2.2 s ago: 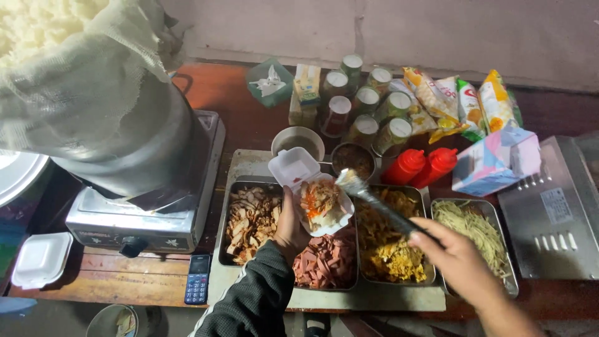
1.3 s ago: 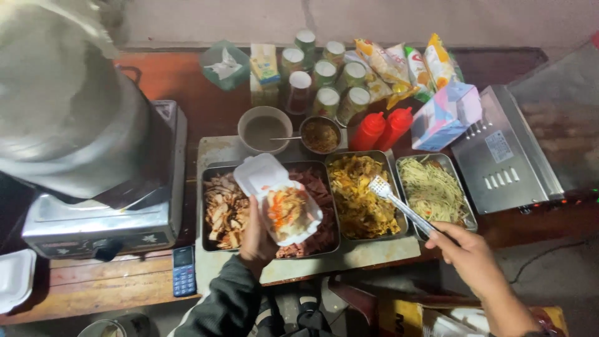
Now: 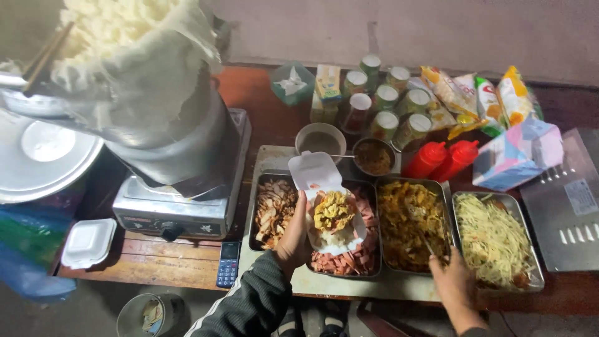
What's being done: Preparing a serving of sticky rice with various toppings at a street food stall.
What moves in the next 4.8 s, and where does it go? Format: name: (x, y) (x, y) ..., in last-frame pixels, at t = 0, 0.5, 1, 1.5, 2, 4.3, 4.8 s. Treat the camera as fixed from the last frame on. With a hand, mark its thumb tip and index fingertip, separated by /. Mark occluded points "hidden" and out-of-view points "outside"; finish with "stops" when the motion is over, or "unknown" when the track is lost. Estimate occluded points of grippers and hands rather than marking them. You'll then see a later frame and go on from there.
white foam box of rice with egg topping: (327, 202) (335, 209) (320, 243) (217, 324) outside hidden hidden
closed white foam box: (89, 243) (89, 243) (89, 243) (89, 243) (89, 243) outside outside
left hand: (302, 189)/(331, 189) (295, 182)/(333, 193) (273, 202)/(316, 213) (161, 299)/(224, 277) outside unknown
right hand: (433, 256)/(454, 248) (357, 154)/(340, 157) (328, 269)/(306, 222) outside/(193, 317) outside outside outside

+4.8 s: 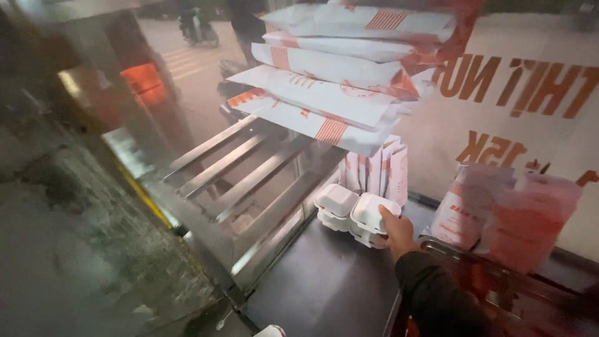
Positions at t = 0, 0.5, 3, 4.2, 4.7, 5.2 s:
right hand: (378, 205)/(393, 217) (397, 208)/(415, 221) unknown

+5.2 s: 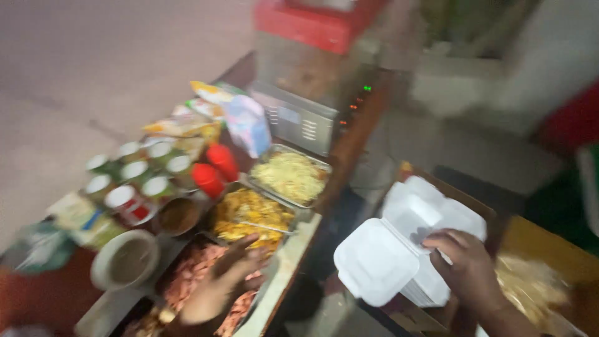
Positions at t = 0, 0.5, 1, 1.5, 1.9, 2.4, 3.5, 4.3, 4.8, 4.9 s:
open white foam box: (395, 242) outside hidden hidden hidden hidden hidden hidden hidden hidden
left hand: (254, 259)/(258, 239) outside unknown

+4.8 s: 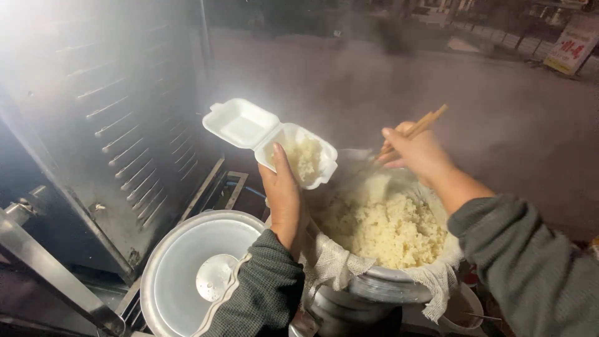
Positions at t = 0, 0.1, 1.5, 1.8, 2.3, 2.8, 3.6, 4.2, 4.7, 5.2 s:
open white foam box: (271, 140) (268, 142) (253, 142) (287, 141) (297, 148) (278, 149) (314, 158) (311, 157) (280, 157) (318, 159)
pair of long wooden chopsticks: (402, 142) (392, 146) (429, 163) (449, 145) (494, 113) (396, 187) (453, 145) (453, 153) (441, 171) (371, 241)
left hand: (284, 138)/(275, 137) (284, 135)/(269, 138) (266, 139)/(259, 140) (297, 144)/(293, 133) (308, 155)/(299, 141) (281, 149)/(282, 140) (323, 160)/(315, 150) (331, 162)/(311, 148) (276, 137)/(282, 142) (332, 169)/(329, 141)
right hand: (385, 132)/(387, 146) (375, 138)/(376, 152) (424, 143)/(416, 158) (437, 126)/(420, 136) (526, 83)/(494, 104) (384, 169)/(380, 188) (457, 122)/(441, 129) (449, 135)/(439, 148) (424, 163)/(413, 172) (359, 178)/(347, 155)

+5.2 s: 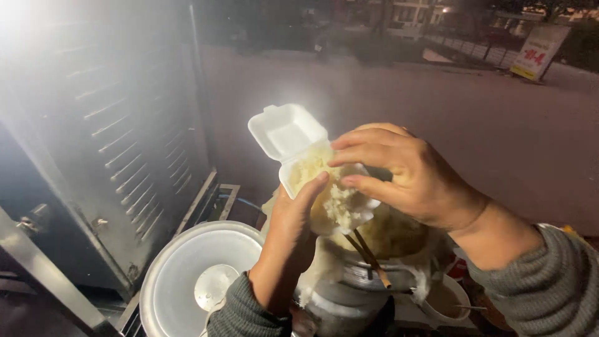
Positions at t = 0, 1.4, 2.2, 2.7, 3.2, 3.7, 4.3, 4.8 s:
open white foam box: (311, 167) (563, 335) outside outside (467, 315) (459, 314) outside outside
metal spoon: (471, 307) hidden (464, 310) (455, 302) (483, 318) (501, 324) (472, 311) (472, 311)
left hand: (325, 175)/(320, 151) (547, 325)/(565, 329) outside (434, 335)/(443, 336) (450, 304)/(462, 304) (444, 302)/(455, 300) (433, 334)/outside outside
right hand: (348, 182)/(337, 162) outside (490, 314)/(485, 316) (480, 297)/(469, 300) (506, 306)/(498, 306) (518, 309)/(509, 310) (527, 335)/(519, 320) outside

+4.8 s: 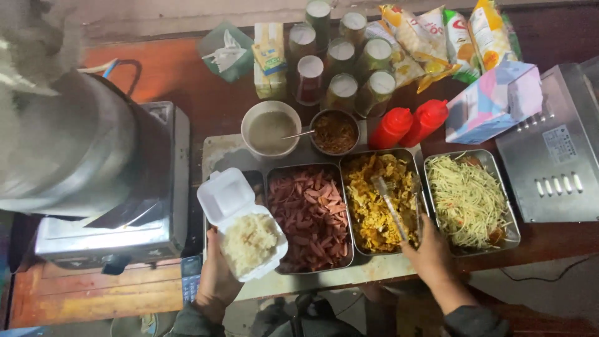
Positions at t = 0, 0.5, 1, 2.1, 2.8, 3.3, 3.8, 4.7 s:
metal tongs: (401, 211) (322, 249) (327, 251) (346, 274) (356, 263) (364, 254) (340, 256) (281, 296)
open white foam box: (241, 225) (232, 241) (232, 236) (223, 242) (231, 239) (238, 238) (218, 257) (238, 233)
left hand: (209, 229)/(246, 221) (197, 249)/(239, 237) (201, 240)/(247, 229) (197, 248)/(236, 235) (370, 159)/(384, 156) (243, 254)/(251, 240) (201, 264)/(233, 244) (223, 239)/(253, 227)
right hand: (403, 244)/(424, 215) (354, 270)/(355, 242) (363, 274)/(361, 250) (373, 287)/(369, 273) (419, 264)/(423, 248) (386, 270)/(381, 254) (367, 268)/(361, 253) (323, 304)/(316, 276)

